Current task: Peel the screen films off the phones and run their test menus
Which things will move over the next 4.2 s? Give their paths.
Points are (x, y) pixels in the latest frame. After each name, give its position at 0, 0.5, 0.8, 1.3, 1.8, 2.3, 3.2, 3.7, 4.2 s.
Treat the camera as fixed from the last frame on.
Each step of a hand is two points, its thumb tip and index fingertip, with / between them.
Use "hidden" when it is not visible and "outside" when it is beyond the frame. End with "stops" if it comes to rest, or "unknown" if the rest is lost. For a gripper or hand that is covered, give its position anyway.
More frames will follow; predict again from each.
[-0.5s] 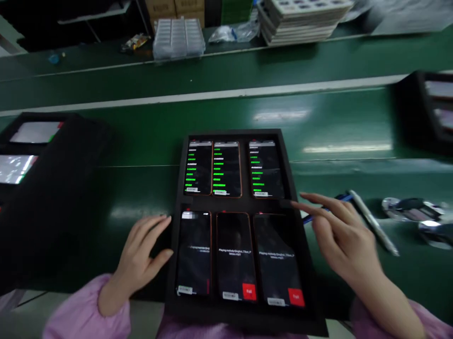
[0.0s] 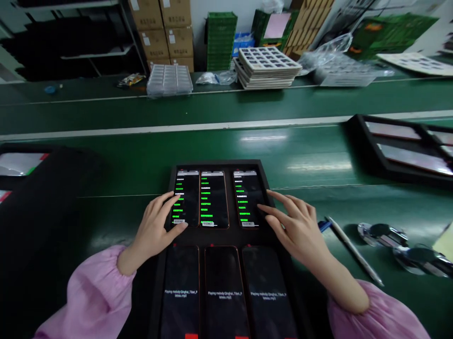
left hand: (183, 219)/(179, 196) (182, 221)/(178, 197) (182, 229)/(177, 208) (184, 232)/(178, 216) (195, 230)/(190, 206) (203, 233)/(197, 202) (189, 225)/(187, 204) (188, 225)/(186, 204) (185, 224)/(183, 206)
right hand: (269, 214)/(259, 206) (267, 221)/(255, 214) (261, 219)/(254, 212) (261, 220)/(252, 212) (261, 219)/(254, 211) (260, 219)/(254, 212) (260, 202)/(251, 197) (272, 226)/(256, 219) (294, 274)/(271, 261)

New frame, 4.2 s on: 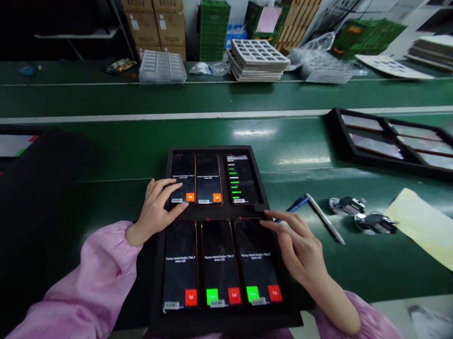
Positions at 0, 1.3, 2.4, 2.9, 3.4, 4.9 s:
left hand: (183, 201)/(181, 186) (155, 223)/(159, 206) (185, 161)/(184, 150) (185, 170)/(184, 157) (188, 189)/(185, 168) (197, 214)/(192, 195)
right hand: (277, 233)/(259, 226) (250, 192)/(245, 191) (235, 152)/(236, 151) (215, 164)/(216, 151) (220, 160)/(220, 159) (253, 197)/(238, 195)

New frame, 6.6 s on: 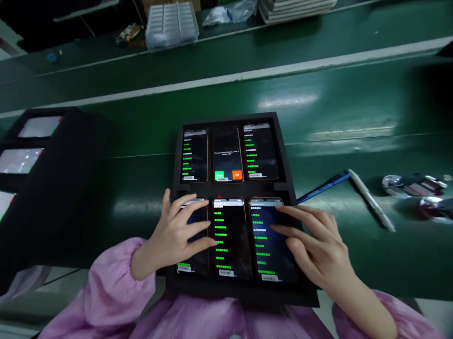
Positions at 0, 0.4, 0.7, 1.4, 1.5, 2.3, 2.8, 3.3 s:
left hand: (214, 233)/(210, 216) (200, 238)/(198, 219) (184, 232)/(181, 213) (186, 232)/(184, 214) (185, 232)/(183, 215) (204, 148)/(208, 148) (194, 146)/(198, 137) (189, 147)/(187, 138)
right hand: (282, 229)/(269, 223) (266, 230)/(258, 217) (263, 226)/(257, 215) (220, 199)/(219, 191) (220, 219)/(218, 208) (220, 221)/(219, 212) (260, 121)/(249, 132) (254, 131)/(248, 138)

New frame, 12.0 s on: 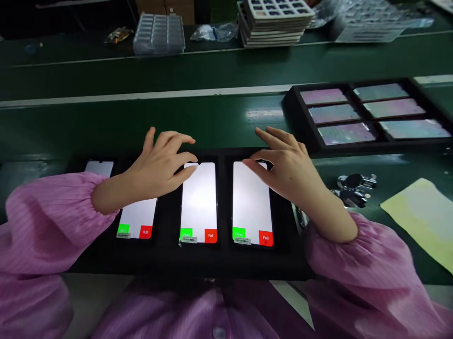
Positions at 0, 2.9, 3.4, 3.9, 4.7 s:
clear screen film with label: (252, 203) (252, 203) (260, 155) (277, 148) (274, 161)
right hand: (247, 158)/(249, 164) (280, 220)/(260, 227) (281, 148)/(289, 153) (301, 152)/(310, 157) (292, 156)/(301, 156)

